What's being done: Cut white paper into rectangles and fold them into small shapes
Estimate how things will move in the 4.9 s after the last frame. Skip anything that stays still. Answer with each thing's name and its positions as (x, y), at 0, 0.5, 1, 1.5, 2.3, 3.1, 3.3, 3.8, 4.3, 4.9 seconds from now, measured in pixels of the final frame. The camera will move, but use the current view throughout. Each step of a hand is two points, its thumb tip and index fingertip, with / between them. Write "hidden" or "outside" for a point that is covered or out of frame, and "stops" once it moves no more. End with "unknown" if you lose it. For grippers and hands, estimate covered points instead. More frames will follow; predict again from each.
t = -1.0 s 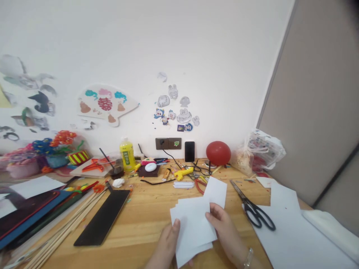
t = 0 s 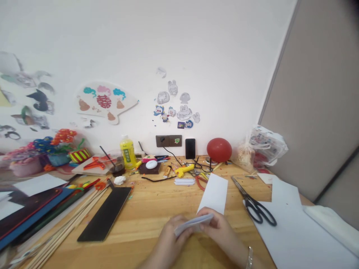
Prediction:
stack of white paper pieces: (194, 223) (195, 226) (188, 221) (195, 224) (193, 234) (202, 261) (207, 261) (196, 244) (196, 236) (194, 238)
left hand: (193, 228)/(195, 233) (194, 231)/(197, 237) (189, 215)/(191, 232) (191, 224)/(190, 234) (193, 227)/(196, 236) (196, 266)/(207, 259) outside (208, 257)/(204, 246) (207, 248)/(203, 240) (204, 241)/(204, 240)
right hand: (197, 226)/(198, 222) (198, 226)/(191, 226) (201, 216)/(194, 225) (199, 227)/(194, 225) (199, 233)/(193, 234) (205, 241)/(197, 248) (202, 251)/(194, 250) (206, 228)/(197, 215) (201, 223)/(207, 225) (201, 222)/(207, 221)

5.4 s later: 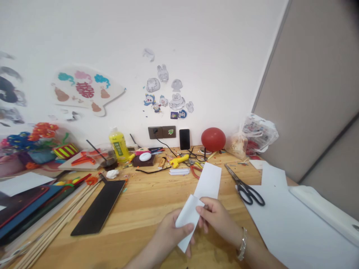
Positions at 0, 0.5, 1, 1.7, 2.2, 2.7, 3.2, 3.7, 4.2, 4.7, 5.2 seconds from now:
stack of white paper pieces: (188, 221) (192, 219) (192, 220) (189, 229) (186, 233) (185, 237) (184, 239) (185, 235) (187, 226) (186, 222) (193, 221)
left hand: (199, 227)/(197, 224) (189, 222)/(197, 230) (187, 221)/(199, 234) (191, 225)/(199, 237) (188, 218)/(198, 237) (188, 213)/(192, 231) (187, 211)/(183, 228) (187, 209)/(184, 225) (184, 207)/(183, 220) (180, 203)/(182, 213) (196, 225)/(197, 207)
right hand: (194, 205)/(201, 216) (199, 202)/(206, 213) (198, 203)/(206, 213) (195, 211)/(201, 219) (193, 215)/(197, 223) (190, 222)/(195, 229) (190, 227)/(196, 233) (190, 217)/(195, 225) (192, 209)/(199, 218) (195, 203)/(195, 214) (194, 210)/(188, 199)

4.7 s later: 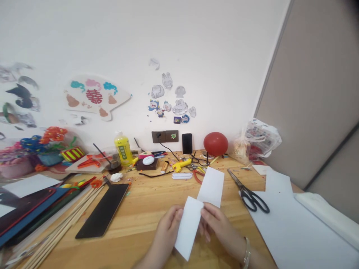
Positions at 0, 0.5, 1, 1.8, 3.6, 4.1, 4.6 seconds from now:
stack of white paper pieces: (189, 227) (196, 227) (194, 223) (187, 213) (152, 155) (182, 169) (185, 171)
black-handled scissors: (248, 194) (248, 194) (248, 194) (248, 194) hidden (192, 204) (195, 204)
left hand: (183, 208)/(185, 218) (199, 231)/(200, 212) (190, 224)/(191, 229) (179, 206)/(181, 217) (141, 156)/(146, 164) (171, 167)/(176, 170) (176, 170)/(180, 168)
right hand: (198, 208)/(198, 220) (197, 215)/(191, 204) (200, 208)/(194, 201) (223, 192)/(220, 188) unknown

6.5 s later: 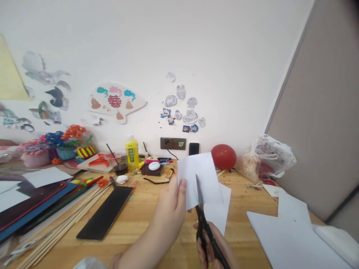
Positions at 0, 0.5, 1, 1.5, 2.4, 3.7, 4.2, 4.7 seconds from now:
stack of white paper pieces: hidden (194, 179) (194, 179) (195, 179) (198, 183) hidden hidden (204, 195)
black-handled scissors: (202, 220) (202, 219) (203, 220) (205, 220) (209, 218) (216, 217) (216, 218) (220, 218)
right hand: (206, 229)/(194, 228) (211, 259)/(194, 233) (210, 257)/(193, 232) (210, 262)/(195, 235) (212, 257)/(197, 236) (215, 246)/(201, 228) (214, 248)/(200, 229) (218, 245)/(201, 232)

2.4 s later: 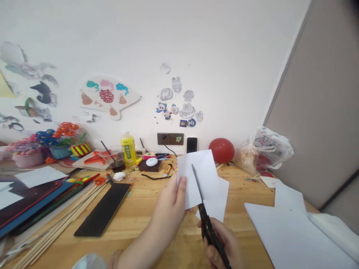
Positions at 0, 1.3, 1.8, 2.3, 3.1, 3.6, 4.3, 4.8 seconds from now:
stack of white paper pieces: (195, 178) hidden hidden (201, 189) (198, 190) (199, 196) (172, 200) (168, 207)
black-handled scissors: (204, 214) (212, 214) (212, 214) (216, 214) (215, 214) (215, 214) (240, 193) (249, 204)
right hand: (209, 250)/(195, 229) (212, 240)/(198, 222) (211, 241)/(198, 222) (216, 238)/(199, 225) (210, 226)/(198, 224) (205, 218)/(196, 226) (234, 200)/(233, 200) (223, 208)/(221, 198)

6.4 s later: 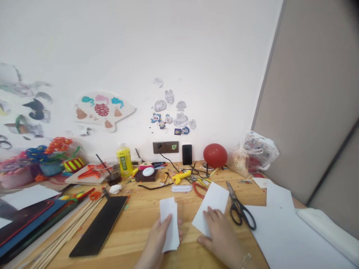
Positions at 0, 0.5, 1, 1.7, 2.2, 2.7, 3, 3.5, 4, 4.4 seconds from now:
stack of white paper pieces: (170, 223) (169, 221) (171, 218) (191, 225) (191, 226) (191, 232) (188, 227) (188, 233) (188, 226) (168, 217)
long white paper strip: (211, 207) (219, 191) (262, 185) (265, 201) stops
small white paper rectangle: hidden hidden hidden hidden hidden hidden hidden (190, 220) (206, 201) (195, 213)
left hand: (175, 212)/(179, 222) (175, 211)/(178, 221) (176, 211)/(179, 226) (174, 233)/(180, 223) (178, 227)/(184, 221) (182, 244)/(187, 236) (179, 237)/(186, 230) (181, 242)/(185, 216) (179, 237)/(186, 223) (162, 225)/(166, 208)
right hand: (202, 235)/(202, 216) (234, 197)/(227, 189) (237, 193)/(237, 185) (198, 231)/(192, 214) (201, 221)/(195, 215) (196, 231)/(188, 221) (193, 238)/(188, 236) (203, 223)/(200, 228) (218, 204)/(215, 204) (209, 216)/(205, 218)

